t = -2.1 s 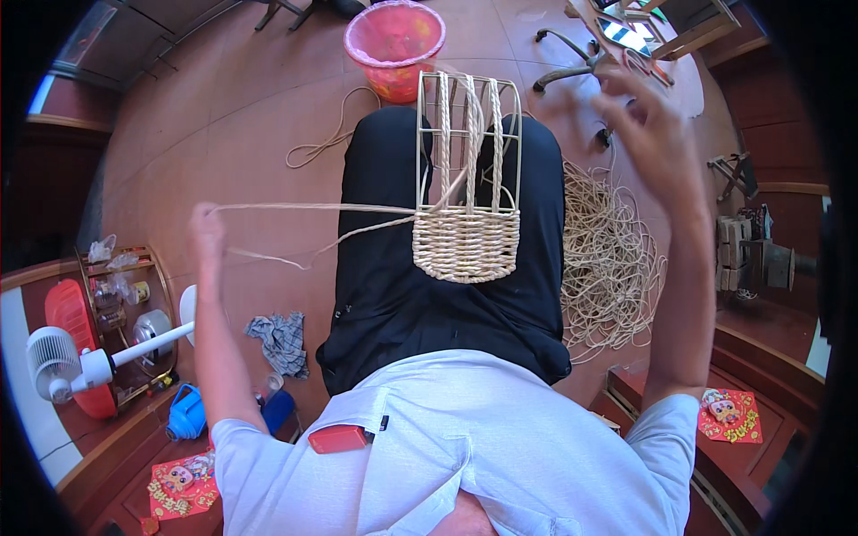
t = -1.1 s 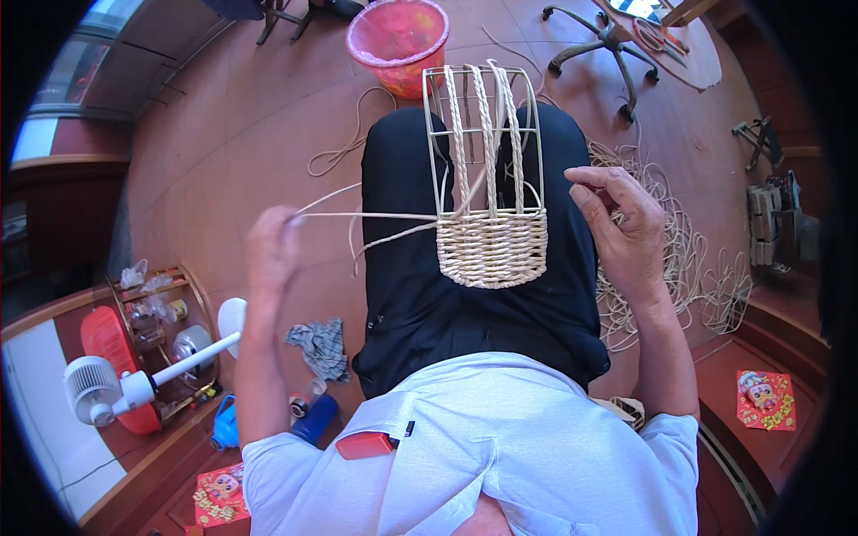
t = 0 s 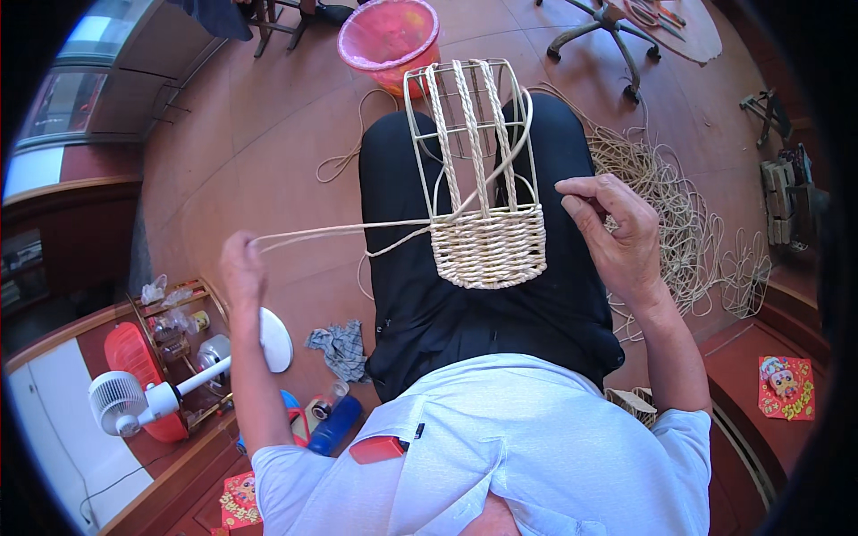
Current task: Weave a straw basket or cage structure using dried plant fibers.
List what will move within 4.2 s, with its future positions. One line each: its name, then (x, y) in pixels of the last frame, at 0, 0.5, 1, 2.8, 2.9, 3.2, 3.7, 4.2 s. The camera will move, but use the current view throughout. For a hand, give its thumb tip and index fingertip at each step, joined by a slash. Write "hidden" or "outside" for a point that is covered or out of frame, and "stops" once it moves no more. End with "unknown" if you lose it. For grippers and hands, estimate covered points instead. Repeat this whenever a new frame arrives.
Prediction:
straw weaving cord: (342, 228) (373, 242) (408, 221) (434, 201) (425, 205) (420, 224) (424, 239) (420, 249)
left hand: (249, 248)/(248, 244) (265, 230)/(263, 211) (361, 227)/(365, 221) (392, 210)/(381, 197) (367, 200)/(353, 187) (436, 256)/(433, 238) (444, 272)/(450, 230) (447, 273)/(450, 224)
right hand: (570, 200)/(565, 186) (581, 204)/(577, 190) (579, 199)/(574, 184) (470, 225)/(478, 224) (472, 225)/(481, 225) (479, 229)/(488, 229) (479, 232)/(483, 229) (478, 239)/(479, 233)

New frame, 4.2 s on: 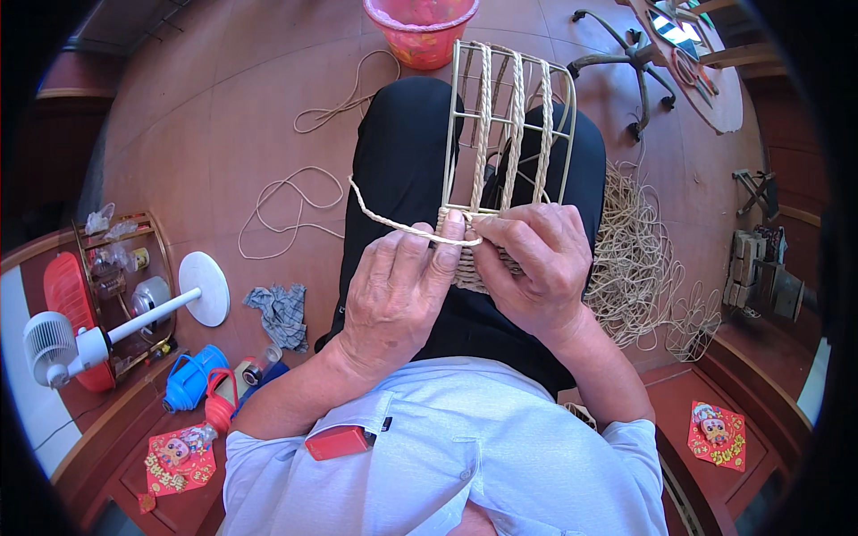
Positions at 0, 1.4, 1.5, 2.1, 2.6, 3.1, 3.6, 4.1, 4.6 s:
partly woven wire-frame basket: (505, 167) (500, 169) (500, 165) (484, 158) (485, 156) (496, 160) (500, 169) (504, 168) (508, 165)
straw weaving cord: (416, 232) (422, 238) (434, 231) (456, 217) (404, 238) (400, 240) (416, 241) (410, 242) (408, 244)
left hand: (434, 263)/(457, 213) (401, 212)/(416, 192) (426, 206)/(439, 191) (444, 217)/(467, 197) (441, 204)/(472, 189) (455, 203)/(484, 186) (394, 144)/(402, 116) (440, 181)/(466, 192) (458, 193)/(466, 207)
right hand: (482, 236)/(488, 232) (474, 241)/(466, 223) (474, 241)/(463, 221) (464, 251)/(456, 231) (455, 256)/(442, 227) (470, 259)/(457, 229) (479, 244)/(469, 210) (499, 220)/(487, 188) (508, 222)/(497, 198)

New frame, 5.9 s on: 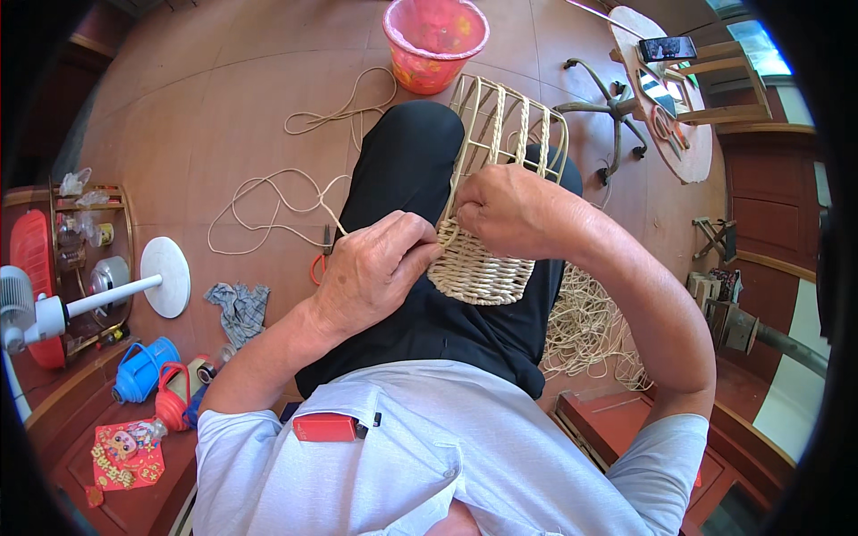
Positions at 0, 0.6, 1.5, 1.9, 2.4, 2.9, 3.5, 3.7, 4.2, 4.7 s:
straw weaving cord: (440, 234) (425, 243) (436, 238) (436, 234) (422, 233) (416, 237) (430, 211) (434, 222) (460, 206) (325, 184)
left hand: (432, 250)/(426, 242) (436, 248)/(429, 227) (427, 247)/(425, 231) (433, 237)/(426, 225) (431, 189)/(437, 144) (442, 191)/(465, 141) (420, 204)/(433, 174) (429, 204)/(438, 181) (450, 213)/(459, 182) (202, 152)/(203, 145)
right hand: (466, 217)/(480, 220) (474, 222)/(482, 211) (456, 215)/(470, 214) (462, 213)/(471, 200) (465, 201)/(479, 194) (466, 194)/(480, 189) (482, 229)/(480, 213) (459, 260)/(453, 239) (536, 217)/(544, 220) (596, 197)/(587, 201)

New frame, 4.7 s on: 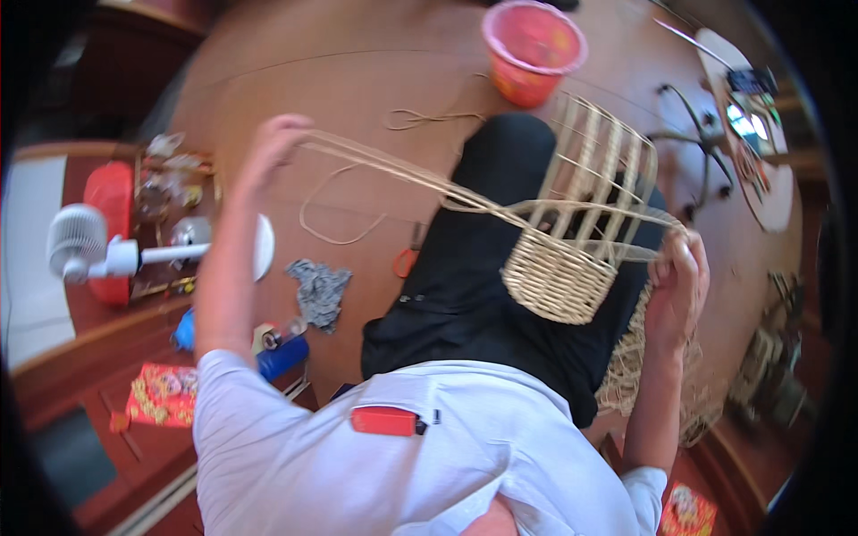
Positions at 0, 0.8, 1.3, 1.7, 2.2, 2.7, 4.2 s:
straw weaving cord: (429, 181) (595, 255) (603, 259) (566, 239) (485, 221) (596, 304) (464, 205)
left hand: (308, 131)/(310, 125) (543, 237)/(546, 220) (531, 235)/(534, 222) (482, 213)/(480, 208) (251, 130)/(247, 137) (301, 118)/(309, 105) (234, 152)/(237, 157)
right hand: (681, 237)/(673, 239) (737, 272)/(732, 258) (732, 268)/(725, 260) (727, 275)/(722, 273) (731, 296)/(726, 302) (700, 351)/(696, 353) (666, 30)/(664, 33)

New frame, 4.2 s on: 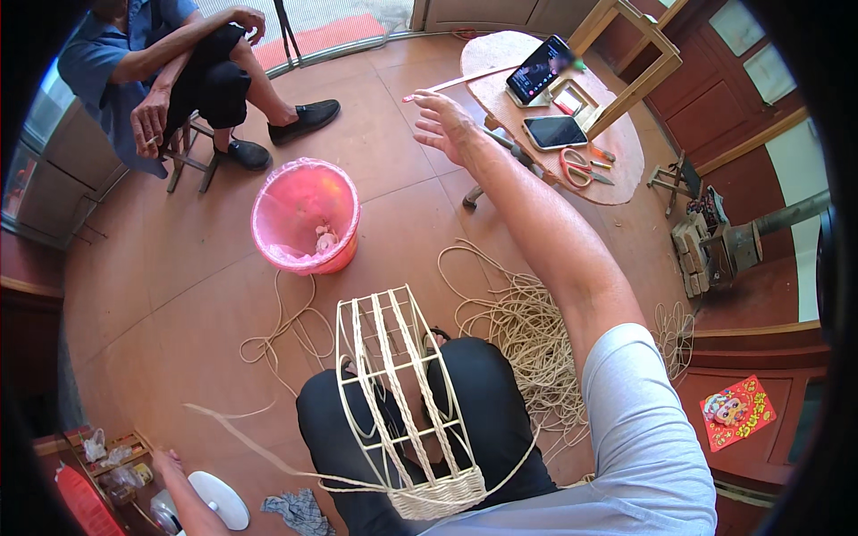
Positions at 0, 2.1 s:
pink and green fly swatter: (483, 74) (314, 115)
left hand: (148, 443)/(153, 446) (291, 278)/(291, 276)
right hand: (410, 96)/(412, 92) (328, 263)/(334, 255)

